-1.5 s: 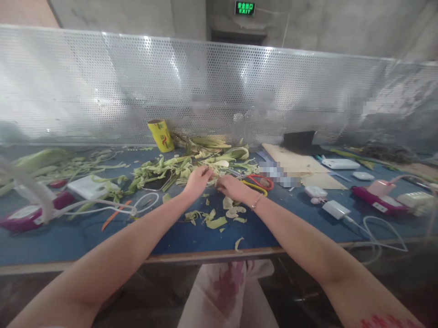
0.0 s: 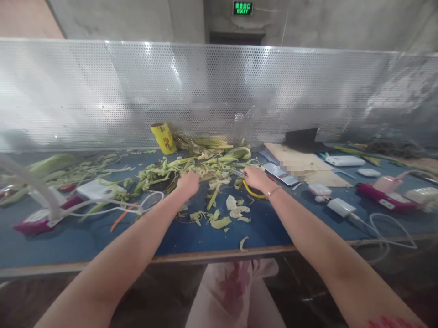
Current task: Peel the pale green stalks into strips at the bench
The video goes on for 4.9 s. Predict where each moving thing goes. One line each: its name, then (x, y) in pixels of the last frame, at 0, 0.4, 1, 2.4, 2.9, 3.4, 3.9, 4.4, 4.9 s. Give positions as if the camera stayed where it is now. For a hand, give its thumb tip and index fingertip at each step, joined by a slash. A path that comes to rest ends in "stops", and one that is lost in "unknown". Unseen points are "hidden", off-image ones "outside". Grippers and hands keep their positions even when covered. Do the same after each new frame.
long pale green husk leaf: hidden hidden hidden (201, 172) (210, 166) (224, 167) (218, 157) (218, 160) (219, 155)
right hand: (246, 176)/(243, 175) (246, 176)/(243, 176) (224, 181)/(223, 183) (231, 174)/(228, 173) (220, 184)/(220, 181) (230, 173)/(229, 173) (225, 172)/(226, 172) (226, 170)/(228, 171) (229, 167)/(232, 170)

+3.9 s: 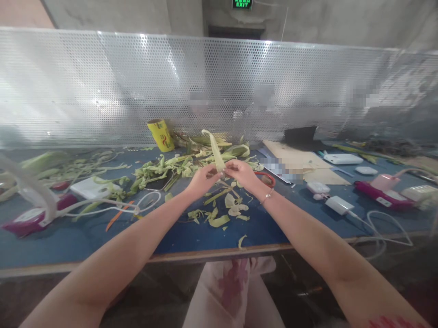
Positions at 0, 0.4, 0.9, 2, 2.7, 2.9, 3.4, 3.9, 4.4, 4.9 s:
scissors with yellow and red handles: (260, 179) (260, 179) (260, 179) (251, 183) (236, 168) (228, 175) (228, 177) (226, 177) (225, 176) (234, 168)
long pale green husk leaf: (217, 155) (216, 158) (218, 153) (202, 168) (194, 162) (193, 160) (191, 161) (196, 162) stops
left hand: (222, 175)/(222, 173) (215, 168)/(214, 173) (196, 166)/(187, 155) (207, 164)/(205, 166) (197, 160)/(194, 160) (194, 159)/(192, 160) (192, 160)/(189, 160) (203, 162)/(197, 163) stops
right hand: (223, 170)/(224, 170) (225, 168)/(226, 169) (228, 165)/(231, 168) (250, 184)/(250, 181) (230, 170)/(238, 161) (221, 179)/(229, 169) (220, 182)/(227, 172) (219, 180)/(224, 171) (219, 178)/(223, 174) (225, 169)/(233, 171)

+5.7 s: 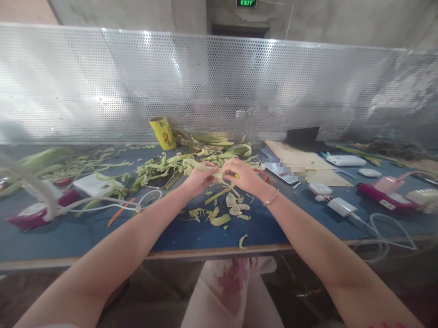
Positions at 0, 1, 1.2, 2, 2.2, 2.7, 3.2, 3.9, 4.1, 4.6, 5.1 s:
scissors with yellow and red handles: (240, 176) (260, 175) stops
long pale green husk leaf: (207, 167) (209, 162) (210, 162) (219, 156) (219, 154) (217, 155) (224, 157) (222, 153) (222, 153) (222, 166) (223, 169)
right hand: (224, 176)/(221, 176) (223, 176)/(218, 178) (223, 173)/(221, 176) (226, 169)/(224, 170) (226, 168)/(226, 170) (225, 167)/(225, 169) (226, 168)/(225, 170) (225, 168)/(229, 166) (225, 168)/(227, 168) (225, 169)/(223, 170) (226, 171)/(223, 170)

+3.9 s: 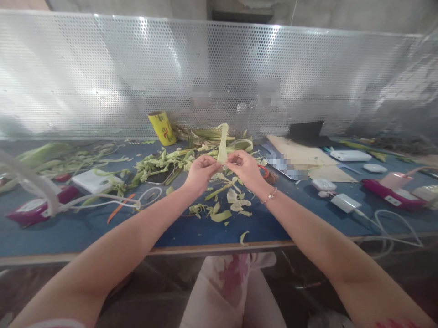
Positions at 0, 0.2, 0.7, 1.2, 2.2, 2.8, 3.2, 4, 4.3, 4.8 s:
long pale green husk leaf: (222, 148) (223, 147) (222, 161) (223, 164) (223, 165) (212, 161) (202, 157) (218, 174) (221, 176) (222, 177)
left hand: (222, 163)/(214, 164) (222, 165)/(217, 166) (222, 164)/(221, 165) (223, 163)/(222, 166) (222, 165)/(219, 166) (204, 152)/(200, 157) (192, 148)/(189, 155) (221, 166)/(214, 160) (222, 166)/(218, 162) (220, 166)/(219, 163)
right hand: (226, 164)/(229, 162) (225, 164)/(228, 164) (225, 164)/(224, 165) (227, 166)/(224, 166) (225, 164)/(226, 164) (238, 154)/(238, 155) (283, 134)/(282, 146) (222, 168)/(219, 163) (225, 165)/(220, 160) (225, 165)/(218, 159)

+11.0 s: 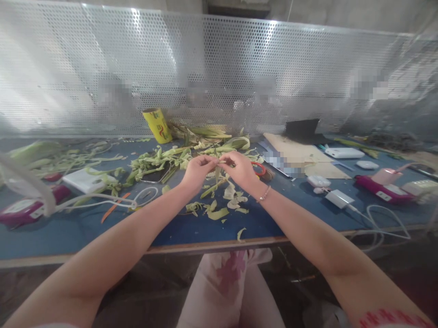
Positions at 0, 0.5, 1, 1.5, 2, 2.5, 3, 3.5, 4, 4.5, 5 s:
left hand: (220, 160)/(217, 163) (220, 163)/(219, 160) (218, 162)/(218, 162) (218, 162)/(216, 163) (219, 163)/(214, 163) (219, 161)/(217, 164) (219, 161)/(216, 167) (219, 164)/(218, 168) (220, 170)/(221, 168) (221, 166)/(216, 166) (217, 161)/(211, 163)

